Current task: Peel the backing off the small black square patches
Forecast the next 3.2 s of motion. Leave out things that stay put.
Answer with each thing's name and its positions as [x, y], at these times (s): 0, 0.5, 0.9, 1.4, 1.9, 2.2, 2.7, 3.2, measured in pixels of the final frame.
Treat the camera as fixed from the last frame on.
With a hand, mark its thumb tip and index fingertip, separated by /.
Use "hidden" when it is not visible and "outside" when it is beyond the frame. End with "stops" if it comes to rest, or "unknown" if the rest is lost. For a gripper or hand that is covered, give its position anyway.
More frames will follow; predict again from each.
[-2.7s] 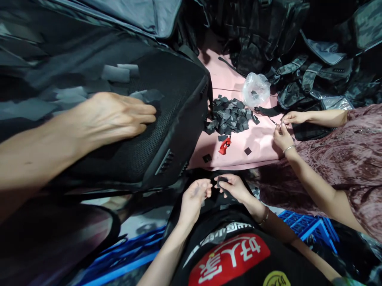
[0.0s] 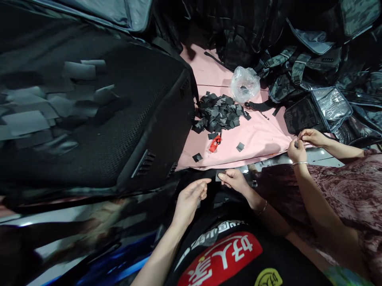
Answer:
small black square patch: [219, 177] [224, 172] [232, 158] [240, 144] [240, 144] [240, 144] hidden hidden
small stack of black patches: hidden hidden hidden [241, 171] [227, 190] [235, 177] [243, 162] [250, 150]
translucent backing scraps: hidden [207, 180] [203, 183] [204, 184] [207, 187] [198, 175] [177, 183] [185, 182]
left hand: [208, 183]/[210, 181] [221, 176]/[219, 181] [217, 176]/[216, 182] [218, 177]/[218, 181] [222, 184]/[217, 187] [201, 177]/[200, 186] [183, 184]/[179, 191] [191, 184]/[187, 190]
right hand: [218, 176]/[222, 185] [227, 175]/[229, 179] unknown

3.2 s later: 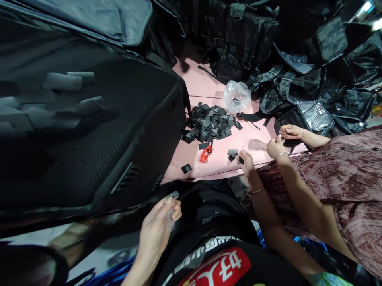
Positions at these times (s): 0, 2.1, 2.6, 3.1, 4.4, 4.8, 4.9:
small black square patch: hidden hidden hidden hidden [209, 184] [229, 160] [233, 155]
small stack of black patches: [241, 160] hidden [208, 206] [206, 209] hidden hidden [239, 168]
translucent backing scraps: [172, 197] hidden [110, 262] hidden hidden hidden hidden

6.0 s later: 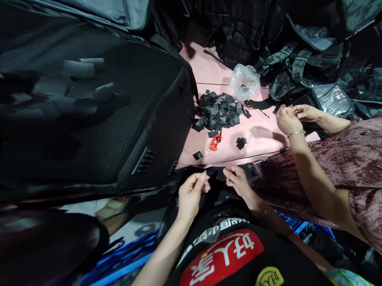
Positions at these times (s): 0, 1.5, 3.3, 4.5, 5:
small black square patch: [221, 176] [241, 141] hidden hidden hidden
small black square patch: hidden hidden hidden [205, 179] [241, 143]
left hand: [208, 176]/[209, 180] [210, 182]/[210, 182] [209, 180]/[210, 176] [204, 182]/[202, 187] [197, 183]/[197, 178]
right hand: [222, 172]/[223, 175] [241, 144]/[241, 145] [243, 148]/[239, 153] [214, 176]/[214, 180] [245, 140]/[244, 140]

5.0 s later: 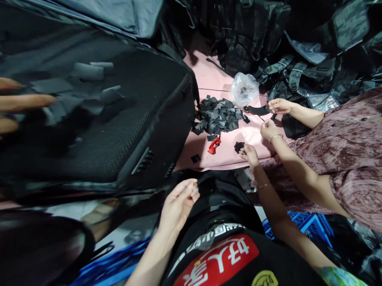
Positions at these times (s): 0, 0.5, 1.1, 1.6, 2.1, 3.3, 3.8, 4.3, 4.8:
left hand: [195, 186]/[195, 181] [205, 184]/[206, 183] [213, 193]/[211, 195] [212, 192]/[210, 197] [205, 189]/[201, 192] [181, 204]/[185, 194] [202, 198]/[203, 195] [200, 200]/[200, 206] [203, 201]/[197, 212]
right hand: [243, 144]/[242, 145] [228, 160]/[225, 161] [211, 185]/[218, 195] [218, 180]/[212, 185] [226, 186]/[224, 175] [206, 190]/[208, 199] [202, 197]/[208, 207] [203, 201]/[206, 208] [200, 203]/[205, 206]

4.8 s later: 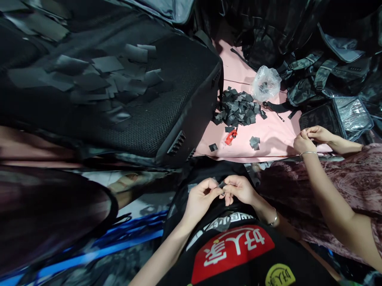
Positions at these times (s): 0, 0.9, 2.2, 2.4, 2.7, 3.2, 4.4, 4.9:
small black square patch: [221, 187] [219, 182] [222, 179] [217, 182] [214, 185] [216, 184] [214, 189] [218, 187]
left hand: [222, 187]/[215, 196] [217, 181]/[218, 184] unknown
right hand: [219, 188]/[222, 192] [220, 181]/[218, 176] [220, 175]/[218, 178] [213, 180]/[215, 178] [211, 190]/[216, 176] [214, 189]/[220, 192] [213, 203]/[220, 199] [219, 180]/[220, 193]

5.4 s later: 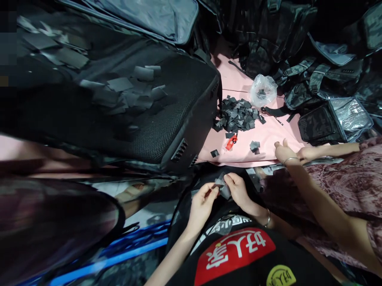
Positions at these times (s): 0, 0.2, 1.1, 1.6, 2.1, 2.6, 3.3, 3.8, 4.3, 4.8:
small black square patch: [215, 153] [215, 153] [215, 153] [215, 153] [215, 153] [215, 153] [215, 153] [215, 153] [213, 153] [199, 171]
small black square patch: [220, 183] [220, 188] [218, 182] [234, 152] hidden hidden hidden hidden hidden hidden
small black square patch: hidden hidden hidden hidden [214, 182] [217, 187] [218, 191] [255, 147] stops
left hand: [219, 188]/[219, 191] [219, 185]/[217, 186] [217, 182]/[216, 189] [209, 188]/[211, 194] [209, 184]/[210, 183] [214, 181]/[211, 185] [216, 188]/[211, 191] [180, 190]/[172, 198] [161, 209]/[159, 207] [190, 182]/[190, 177]
right hand: [221, 178]/[220, 182] [222, 178]/[224, 186] [223, 174]/[224, 182] [235, 150]/[234, 157] [217, 175]/[214, 183] [217, 186]/[221, 195] [217, 187]/[219, 189] [255, 141]/[255, 139] [218, 154]/[216, 153] [205, 170]/[204, 167]

